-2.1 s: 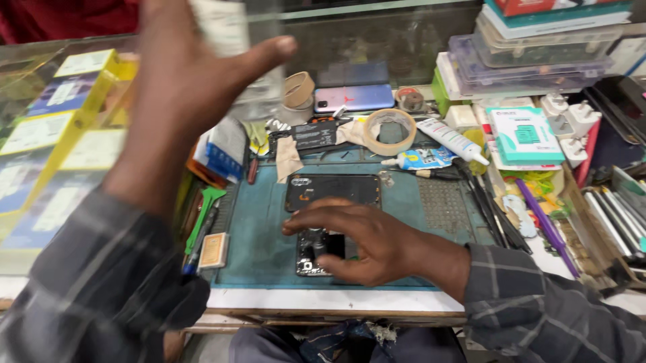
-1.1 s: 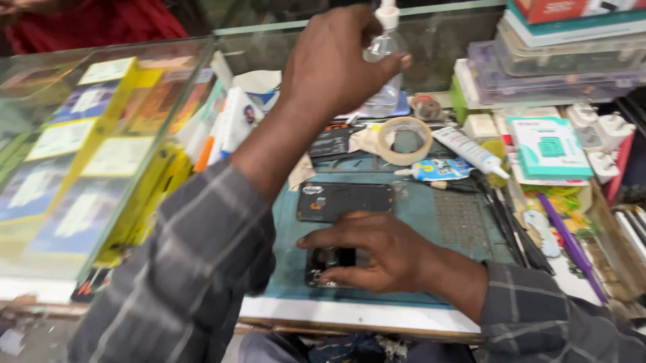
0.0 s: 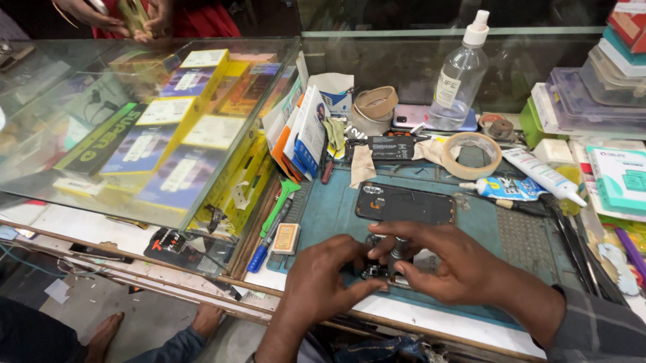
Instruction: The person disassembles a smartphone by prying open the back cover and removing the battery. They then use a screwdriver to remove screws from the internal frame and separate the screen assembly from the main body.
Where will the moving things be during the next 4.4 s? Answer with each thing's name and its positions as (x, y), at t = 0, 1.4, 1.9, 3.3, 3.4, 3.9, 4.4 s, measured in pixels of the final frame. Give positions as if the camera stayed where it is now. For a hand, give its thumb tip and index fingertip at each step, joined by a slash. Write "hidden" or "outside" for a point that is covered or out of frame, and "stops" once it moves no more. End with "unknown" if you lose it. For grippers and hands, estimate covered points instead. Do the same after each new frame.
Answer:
grey precision screwdriver: (398, 253) (397, 256) (397, 256) (402, 246) (401, 247) (419, 230) (394, 277)
left hand: (383, 288)/(368, 260) (384, 285)/(372, 262) (384, 285)/(373, 262) (384, 286)/(378, 272) (383, 285)/(377, 275) (377, 277)/(374, 271) (372, 276)/(369, 272)
right hand: (398, 272)/(374, 227) (410, 261)/(375, 230) (423, 262)/(375, 230) (405, 260)/(385, 208) (404, 259)/(384, 210) (413, 243)/(391, 203) (404, 288)/(386, 271)

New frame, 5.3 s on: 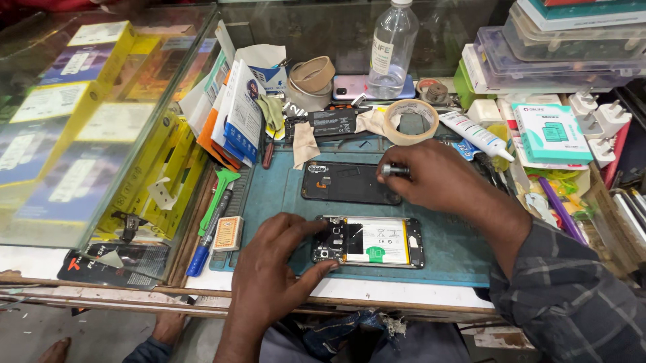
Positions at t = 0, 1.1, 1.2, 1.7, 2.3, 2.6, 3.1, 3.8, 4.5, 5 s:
grey precision screwdriver: (398, 170) (415, 186) (411, 183) hidden hidden hidden hidden (438, 192) stops
silver-white smartphone: outside outside outside outside outside hidden (268, 342) (328, 356) outside outside
white phone back cover with grey inside: outside outside outside outside outside hidden (171, 332) (328, 356) outside outside
left hand: (333, 266)/(320, 225) (317, 250)/(295, 200) (283, 255)/(265, 214) outside outside outside (210, 315)/(325, 251) outside/(339, 321) outside (308, 357)/(358, 362)
right hand: (388, 182)/(384, 175) (415, 202)/(426, 186) (417, 199)/(429, 188) (392, 178)/(408, 168) (385, 178)/(398, 165) (385, 177)/(395, 167) (377, 193)/(378, 187) (360, 320)/(342, 318) outside/(311, 326) (340, 357)/(333, 337)

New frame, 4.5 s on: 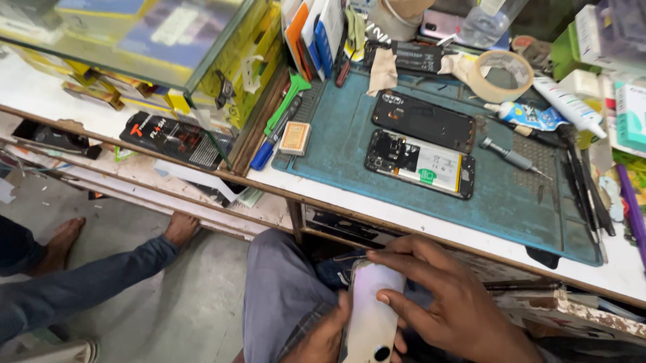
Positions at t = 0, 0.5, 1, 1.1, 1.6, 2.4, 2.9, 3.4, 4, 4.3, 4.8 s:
silver-white smartphone: (371, 318) (363, 314) (364, 294) (364, 294) (358, 296) (347, 287) (327, 276) (328, 279) (331, 280) (344, 299) (349, 332)
white phone back cover with grey inside: (373, 318) (372, 327) (393, 321) (397, 325) (401, 326) (407, 327) (406, 331) (405, 335) (405, 336) (358, 302) (357, 339)
left hand: (343, 294)/(394, 314) (344, 288)/(386, 305) (333, 277)/(384, 289) (331, 278)/(384, 289) (322, 276)/(377, 282) (319, 290)/(358, 262) (291, 282)/(336, 249) (278, 280)/(334, 244) (286, 281)/(342, 250) (296, 284)/(367, 272) (325, 282)/(372, 291)
right hand: (384, 300)/(374, 255) (393, 291)/(390, 271) (422, 309)/(423, 305) (426, 315)/(429, 311) (438, 322)/(434, 319) (419, 350)/(446, 324) outside/(449, 331) (418, 360)/(442, 326) outside/(442, 325) (395, 337)/(418, 273) (396, 354)/(367, 326)

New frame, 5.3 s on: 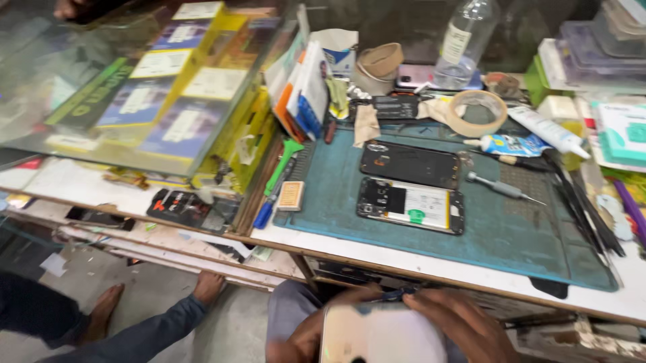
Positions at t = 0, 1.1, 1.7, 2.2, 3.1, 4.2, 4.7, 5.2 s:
silver-white smartphone: (368, 341) (357, 362) (337, 357) (328, 354) (315, 346) (325, 346) (337, 340) (354, 346)
white phone back cover with grey inside: (382, 339) (385, 340) (424, 335) (419, 326) (534, 291) (485, 227) (452, 207) (458, 207)
left hand: (337, 341)/(350, 273) outside/(356, 302) (316, 350)/(356, 318) (306, 344)/(347, 317) (288, 352)/(325, 309) (296, 339)/(335, 303) (306, 325)/(378, 325) (333, 334)/(390, 342)
right hand: (423, 351)/(416, 299) outside/(399, 308) (456, 337)/(418, 342) (456, 345)/(437, 317) (563, 316)/(512, 280) (496, 276)/(503, 236) (484, 229)/(494, 204) (391, 309)/(390, 294)

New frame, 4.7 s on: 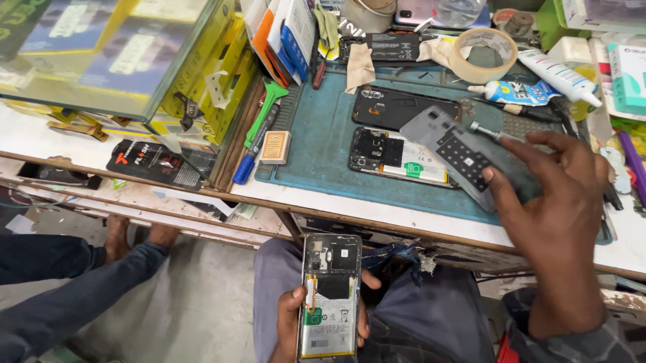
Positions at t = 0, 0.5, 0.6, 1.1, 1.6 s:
silver-white smartphone: (330, 296) (348, 302) (348, 302) (353, 312) (341, 317)
left hand: (298, 283)/(372, 280) (326, 291)/(384, 295) (327, 293)/(379, 295) (335, 307)/(386, 305) (325, 300)/(374, 304)
right hand: (492, 179)/(508, 152) (388, 264)/(387, 249) (387, 262)/(389, 250) (394, 268)/(402, 255) (500, 281)/(508, 275)

